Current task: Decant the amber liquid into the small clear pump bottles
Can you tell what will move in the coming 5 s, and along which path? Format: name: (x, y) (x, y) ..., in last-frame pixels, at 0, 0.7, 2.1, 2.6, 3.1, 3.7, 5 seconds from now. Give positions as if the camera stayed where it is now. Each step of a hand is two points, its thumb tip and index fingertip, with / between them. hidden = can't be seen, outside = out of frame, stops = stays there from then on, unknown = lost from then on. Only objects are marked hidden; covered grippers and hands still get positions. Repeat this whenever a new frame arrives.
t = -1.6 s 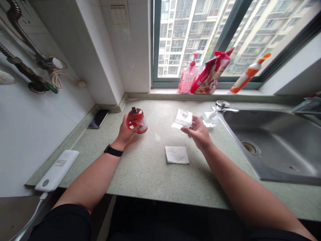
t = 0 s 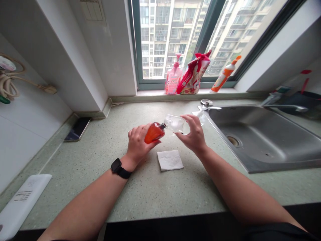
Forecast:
right hand: (177, 131)/(180, 116) (180, 129)/(181, 112) (183, 127)/(183, 112) stops

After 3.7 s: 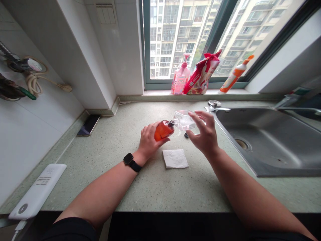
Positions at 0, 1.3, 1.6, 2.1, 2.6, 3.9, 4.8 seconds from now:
right hand: (189, 128)/(188, 113) (190, 128)/(188, 113) (190, 128)/(188, 113) (190, 128)/(189, 113) (190, 128)/(189, 113) (190, 127)/(188, 114) (182, 131)/(188, 113)

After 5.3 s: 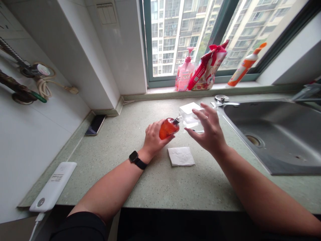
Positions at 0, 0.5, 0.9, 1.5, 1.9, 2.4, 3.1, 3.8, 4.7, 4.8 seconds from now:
right hand: (187, 128)/(193, 110) (187, 128)/(193, 110) (186, 128)/(194, 110) (185, 129)/(203, 106) stops

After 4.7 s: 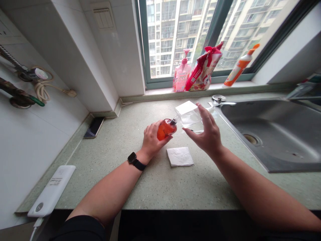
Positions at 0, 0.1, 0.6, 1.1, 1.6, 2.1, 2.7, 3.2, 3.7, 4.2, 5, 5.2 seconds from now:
amber plastic bottle: (166, 129) (166, 129) (166, 129) (166, 129) (166, 129) (166, 129) (166, 130) (165, 129) (165, 130) (164, 129) (159, 126) (159, 126)
clear square bottle: (189, 115) (189, 115) (189, 115) (188, 115) (189, 115) (188, 115) (187, 115) (186, 113) (185, 113) (181, 111) (170, 105) (170, 105)
left hand: (172, 137)/(163, 121) (173, 137)/(163, 121) (172, 138)/(163, 121) (172, 138)/(163, 121) (172, 138)/(163, 121) (172, 138)/(163, 121) (172, 138)/(163, 121) (171, 138)/(162, 121) (172, 139)/(162, 122) (171, 138)/(161, 122) (166, 133)/(154, 119) (167, 134)/(155, 120)
right hand: (184, 128)/(200, 107) (184, 128)/(200, 107) (184, 128)/(200, 106) (184, 128)/(200, 107) (184, 128)/(200, 107) (184, 128)/(201, 106) (184, 128)/(202, 107) (183, 128)/(199, 105) (183, 127)/(197, 105) (182, 125)/(190, 101) (173, 119)/(175, 92) (174, 119)/(175, 93)

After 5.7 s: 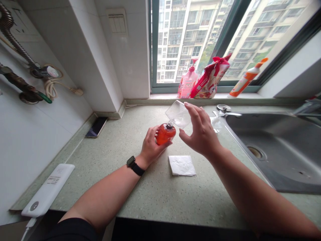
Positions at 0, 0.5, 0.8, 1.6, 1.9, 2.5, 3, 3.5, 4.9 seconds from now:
clear square bottle: (178, 114) (178, 115) (178, 115) (178, 115) (177, 115) (175, 117) (174, 118) stops
right hand: (182, 128)/(185, 103) (183, 129)/(184, 104) (184, 129)/(184, 103) (184, 129)/(182, 105) (184, 129)/(181, 106) (183, 130)/(179, 107) (184, 131)/(177, 110) (183, 132)/(173, 113) (186, 131)/(172, 114)

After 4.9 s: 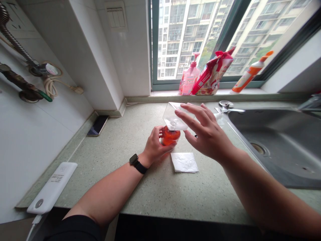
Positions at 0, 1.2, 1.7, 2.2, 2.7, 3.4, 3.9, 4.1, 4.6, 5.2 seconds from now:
clear square bottle: (176, 117) (180, 115) (183, 112) (181, 113) (179, 114) (179, 115) (178, 116) stops
right hand: (189, 128)/(175, 110) (185, 128)/(185, 101) (187, 127)/(187, 100) (188, 126)/(186, 100) (191, 124)/(182, 104) (180, 130)/(175, 116) (180, 131)/(174, 119) (179, 132)/(173, 122) (179, 134)/(172, 123) (178, 134)/(171, 124)

